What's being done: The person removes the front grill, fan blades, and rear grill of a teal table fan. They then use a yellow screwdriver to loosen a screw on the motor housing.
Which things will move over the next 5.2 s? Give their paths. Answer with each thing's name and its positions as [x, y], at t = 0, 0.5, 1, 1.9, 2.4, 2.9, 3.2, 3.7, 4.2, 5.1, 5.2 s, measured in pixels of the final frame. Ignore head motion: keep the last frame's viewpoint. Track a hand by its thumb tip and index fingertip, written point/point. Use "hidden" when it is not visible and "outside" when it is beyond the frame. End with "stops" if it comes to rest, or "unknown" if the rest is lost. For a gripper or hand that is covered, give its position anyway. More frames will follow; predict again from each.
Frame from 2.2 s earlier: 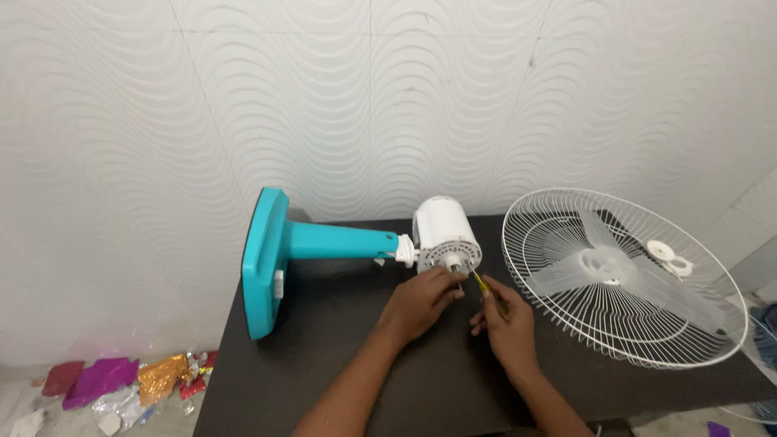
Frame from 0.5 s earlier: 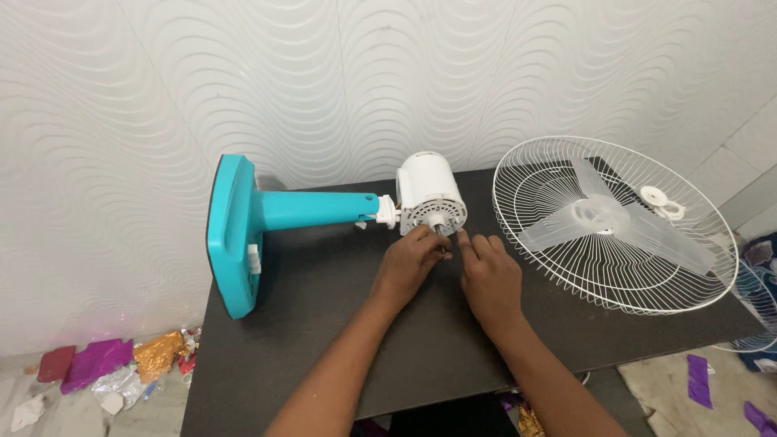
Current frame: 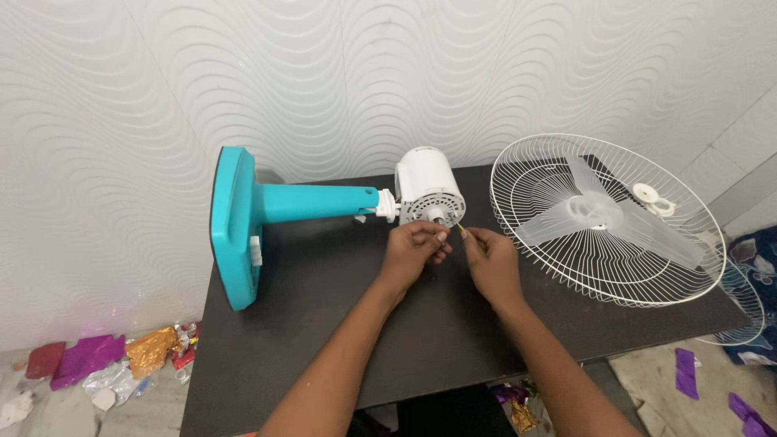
yellow screwdriver: [465, 232] [458, 234] [459, 230] [472, 243] [472, 245] [470, 236] [468, 238] [469, 244] [470, 249] [474, 239] [479, 238]
left hand: [443, 235]/[448, 233] [442, 238]/[443, 234] [442, 235]/[436, 238] [443, 237]/[448, 240] [445, 236]/[448, 238] [447, 258]/[459, 259] [462, 228]/[470, 245] [462, 233]/[474, 239] [461, 233]/[474, 231] [470, 233]/[476, 227] [469, 234]/[475, 225]
right hand: [464, 233]/[463, 230] [459, 239]/[461, 224] [462, 243]/[460, 226] [464, 243]/[466, 230] [464, 243]/[464, 226] [466, 240]/[467, 231] [483, 237]/[480, 221] [480, 247]/[485, 253] [468, 260]/[479, 244] [478, 256]/[483, 239] [479, 253]/[488, 236]

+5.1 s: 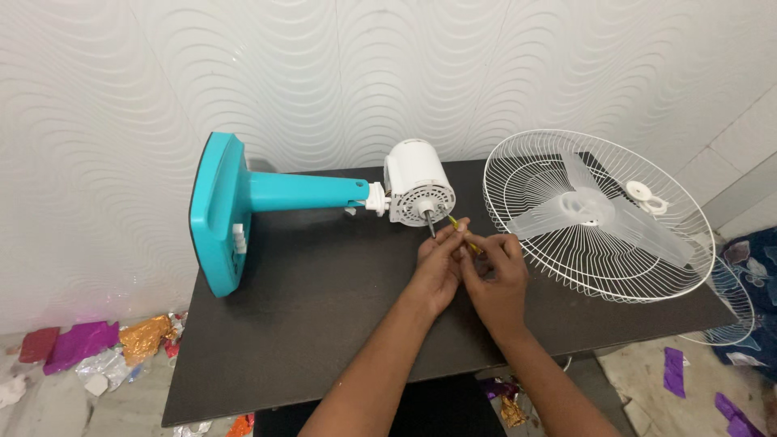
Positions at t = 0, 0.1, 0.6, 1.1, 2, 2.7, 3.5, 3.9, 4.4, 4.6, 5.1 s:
yellow screwdriver: [464, 234] [469, 233] [468, 231] [465, 230] [462, 232] [460, 232] [454, 246] [416, 231] [417, 237] stops
left hand: [460, 228]/[467, 222] [459, 229]/[466, 220] [458, 229]/[464, 224] [456, 228]/[465, 224] [454, 227]/[461, 222] [452, 228]/[461, 222] [464, 251]/[462, 263] [429, 231]/[423, 217] [439, 252]/[430, 236] stops
right hand: [466, 251]/[472, 234] [467, 248]/[477, 231] [475, 246]/[478, 230] [475, 246]/[475, 228] [470, 249]/[475, 232] [468, 253]/[468, 239] [487, 244]/[478, 241] [438, 219]/[446, 207] [435, 220]/[442, 211] [435, 227]/[442, 211] [437, 219]/[444, 211]

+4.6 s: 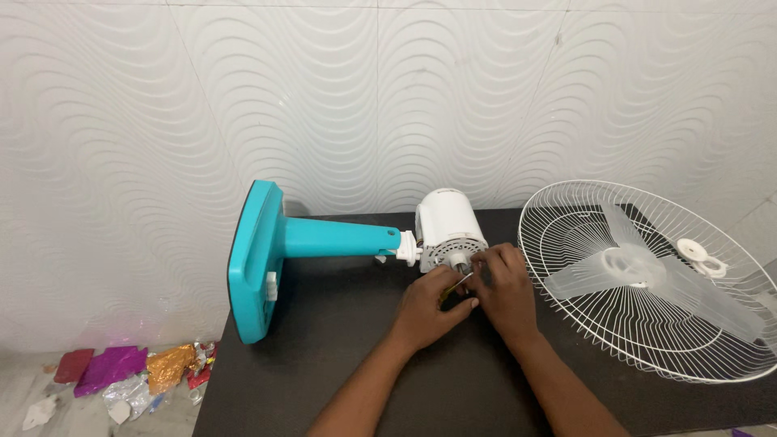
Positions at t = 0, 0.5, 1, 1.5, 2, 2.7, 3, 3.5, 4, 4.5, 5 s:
yellow screwdriver: [453, 288] [454, 287] [454, 286] [454, 287] [453, 288] [453, 287] [452, 288] [455, 286] [471, 303] [496, 298] [487, 286]
left hand: [474, 303]/[466, 283] [474, 304]/[466, 287] [475, 304]/[467, 285] [474, 304]/[466, 284] [474, 304]/[466, 285] [473, 304]/[465, 284] [473, 304]/[466, 283] [474, 304]/[468, 280] [460, 269]/[476, 276] [506, 299]/[515, 301] [494, 288]/[487, 292]
right hand: [470, 275]/[478, 259] [473, 267]/[480, 259] [471, 267]/[480, 258] [473, 265]/[481, 259] [472, 266]/[478, 258] [472, 264]/[478, 258] [474, 265]/[483, 257] [471, 267]/[481, 260] [490, 301]/[485, 300] [512, 322]/[503, 312] [501, 311]/[496, 300]

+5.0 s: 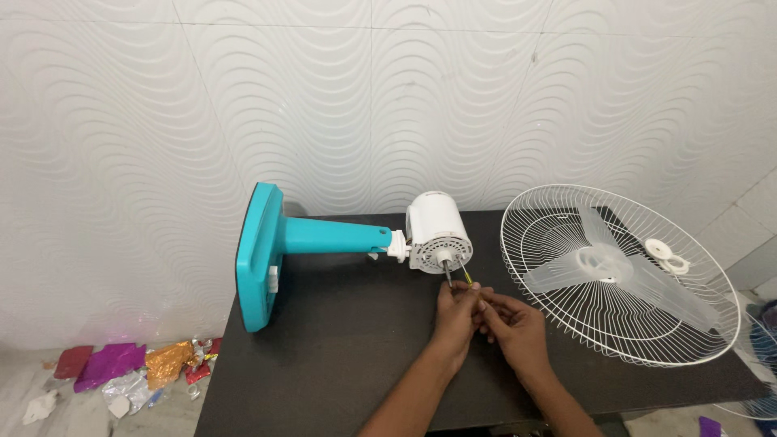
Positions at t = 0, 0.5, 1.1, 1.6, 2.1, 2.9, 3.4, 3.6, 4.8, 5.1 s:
yellow screwdriver: [470, 282] [471, 284] [474, 292] [470, 296] [472, 298] [474, 291] [471, 285] [472, 286] [471, 285] [474, 293]
left hand: [476, 284]/[470, 287] [472, 280]/[474, 283] [464, 279]/[479, 285] [473, 275]/[476, 286] [463, 274]/[478, 283] [475, 277]/[474, 283] stops
right hand: [483, 305]/[479, 295] [483, 302]/[478, 294] [484, 305]/[484, 294] [471, 316]/[476, 301] [472, 311]/[478, 296] stops

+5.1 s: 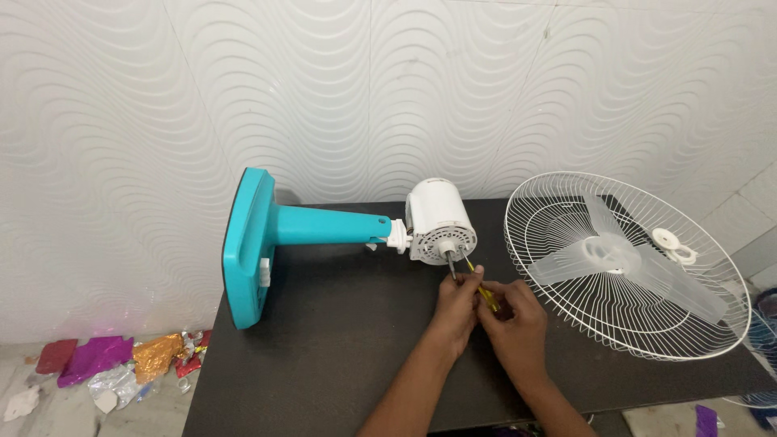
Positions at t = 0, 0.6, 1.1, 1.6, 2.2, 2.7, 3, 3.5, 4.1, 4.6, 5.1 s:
yellow screwdriver: [481, 286] [485, 286] [481, 282] [484, 282] [479, 278] [491, 251] [488, 237] [489, 235] [491, 233] [488, 225] [498, 231]
left hand: [478, 266]/[477, 277] [475, 267]/[482, 276] [472, 271]/[483, 276] [472, 270]/[478, 276] [470, 272]/[484, 276] [449, 263]/[462, 272] stops
right hand: [478, 300]/[483, 283] [484, 298]/[488, 280] [485, 295]/[491, 282] [484, 294]/[491, 280] [482, 295]/[490, 274] [497, 255]/[501, 243] [494, 234]/[501, 226] [493, 230]/[500, 229] [499, 219]/[504, 227] [495, 208]/[501, 222] [515, 212]/[509, 224]

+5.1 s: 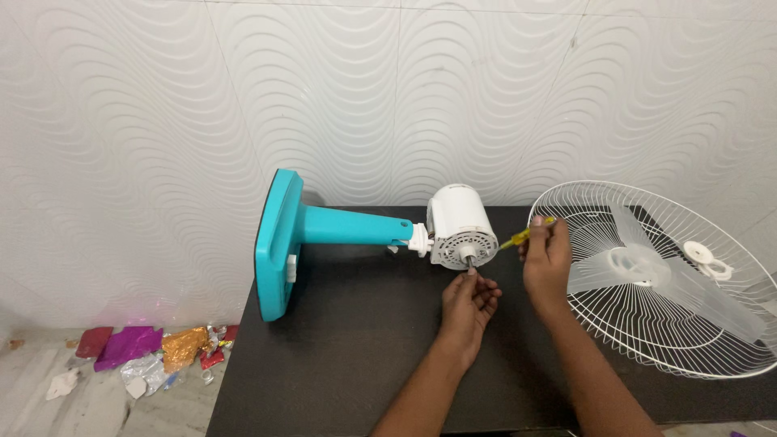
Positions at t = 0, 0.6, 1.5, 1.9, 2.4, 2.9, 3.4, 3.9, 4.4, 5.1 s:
yellow screwdriver: [520, 237] [495, 259] [492, 269] [492, 268] [489, 270] [488, 269] [528, 279] [508, 271] [506, 281] [505, 282]
left hand: [471, 271]/[482, 282] [469, 271]/[482, 281] [471, 272]/[481, 283] [471, 272]/[481, 281] [471, 270]/[481, 282] [471, 271]/[481, 282] [493, 289]/[496, 278] [509, 267]/[518, 276] [499, 272]/[507, 278] [497, 270]/[507, 277]
right hand: [536, 219]/[530, 230] [480, 264]/[489, 252] [480, 260]/[487, 252] [477, 258]/[486, 251] [479, 257]/[487, 252] [478, 257]/[489, 253] [545, 265]/[531, 263] [519, 284]/[522, 278] [510, 290]/[514, 291] [507, 290]/[512, 290]

